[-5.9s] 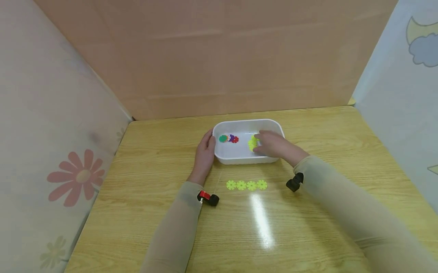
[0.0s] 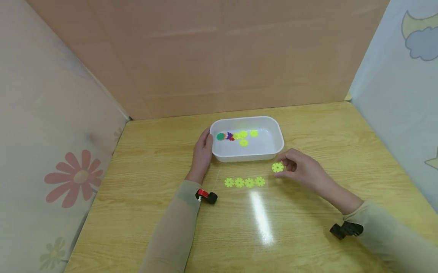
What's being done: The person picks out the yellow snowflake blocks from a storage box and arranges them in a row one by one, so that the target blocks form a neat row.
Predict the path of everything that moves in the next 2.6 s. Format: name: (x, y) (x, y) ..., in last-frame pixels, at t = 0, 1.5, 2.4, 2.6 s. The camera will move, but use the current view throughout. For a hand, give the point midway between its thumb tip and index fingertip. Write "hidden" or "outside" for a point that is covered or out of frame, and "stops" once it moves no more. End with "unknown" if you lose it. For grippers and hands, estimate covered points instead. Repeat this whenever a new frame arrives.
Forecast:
yellow snowflake block: (278, 168) (270, 180) stops
right hand: (280, 171) (274, 173) (259, 129) (256, 130)

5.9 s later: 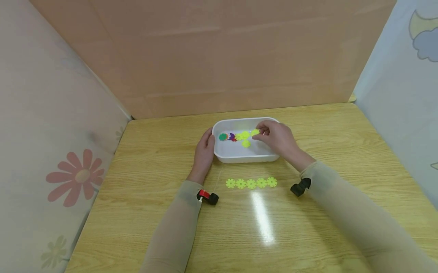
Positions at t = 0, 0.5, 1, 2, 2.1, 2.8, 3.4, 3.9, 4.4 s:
yellow snowflake block: (255, 133) (261, 139) (271, 152) (285, 176) (284, 177) (283, 181) stops
right hand: (260, 134) (267, 142) (277, 155) (290, 178) (289, 179) (287, 183) (285, 170) (267, 142) (255, 132)

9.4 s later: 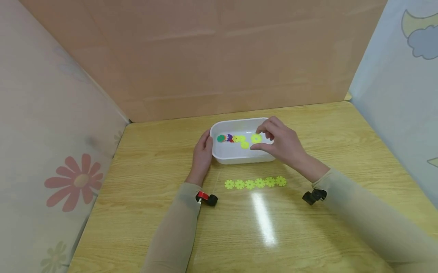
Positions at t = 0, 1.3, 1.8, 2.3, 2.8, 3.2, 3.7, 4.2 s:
yellow snowflake block: (257, 139) (292, 165) (293, 176) (292, 179) stops
right hand: (260, 143) (295, 170) (297, 180) (294, 183) (294, 179) (284, 156) (261, 139) (246, 135)

